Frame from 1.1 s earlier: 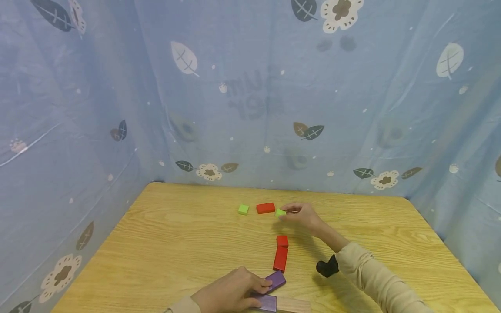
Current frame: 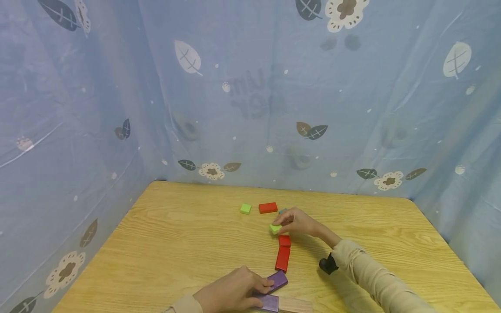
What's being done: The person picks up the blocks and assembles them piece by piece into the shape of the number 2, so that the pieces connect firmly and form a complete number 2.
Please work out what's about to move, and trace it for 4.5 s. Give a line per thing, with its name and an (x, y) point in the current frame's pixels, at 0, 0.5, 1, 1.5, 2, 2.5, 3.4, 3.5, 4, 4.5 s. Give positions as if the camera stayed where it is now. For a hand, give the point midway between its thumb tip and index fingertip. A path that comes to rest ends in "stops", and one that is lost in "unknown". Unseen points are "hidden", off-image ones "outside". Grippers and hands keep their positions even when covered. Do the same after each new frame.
right hand: (277, 230) (277, 230) (279, 231) (278, 232) (280, 231) (282, 231) (289, 212) (293, 203) (305, 200) (296, 201)

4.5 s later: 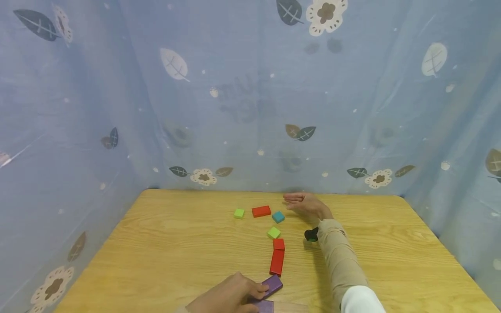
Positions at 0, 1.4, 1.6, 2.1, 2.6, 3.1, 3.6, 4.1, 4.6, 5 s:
small teal square block: (278, 217) (277, 208) (276, 204) (266, 202) (256, 210) (254, 219) (259, 225) stops
right hand: (289, 203) (277, 210) (275, 206) (266, 204) (256, 211) (254, 220) (257, 228) (260, 230) stops

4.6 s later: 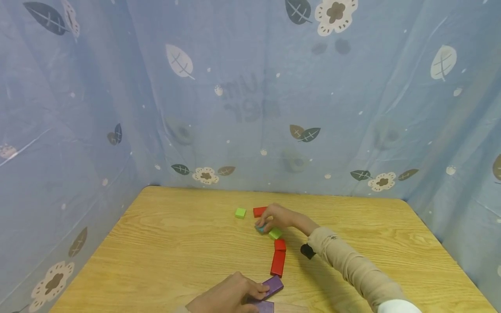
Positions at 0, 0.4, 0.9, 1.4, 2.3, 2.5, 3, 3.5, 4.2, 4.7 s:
right hand: (262, 232) (261, 233) (261, 233) (263, 233) (267, 228) (266, 212) (277, 187) (276, 191) (270, 204) (268, 211)

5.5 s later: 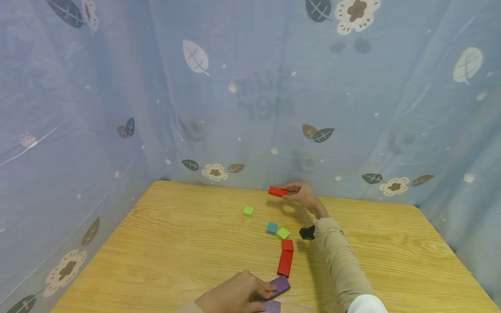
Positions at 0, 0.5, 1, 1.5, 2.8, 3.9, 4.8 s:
red rectangular block: (278, 192) (277, 189) (266, 197) (249, 232) (252, 237) (258, 232) (257, 233)
right hand: (284, 195) (283, 193) (272, 200) (254, 231) (257, 236) (261, 233) (272, 194)

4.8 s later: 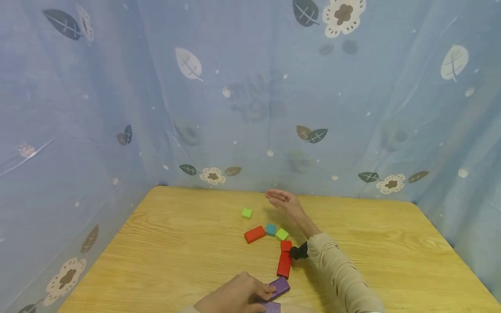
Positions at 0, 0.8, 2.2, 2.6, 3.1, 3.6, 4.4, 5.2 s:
small lime green square block: (247, 213) (247, 213) (249, 183) (241, 197) (231, 214) (238, 244) (242, 246) (244, 245)
right hand: (270, 196) (251, 200) (250, 186) (240, 199) (229, 217) (236, 247) (241, 250) (244, 249)

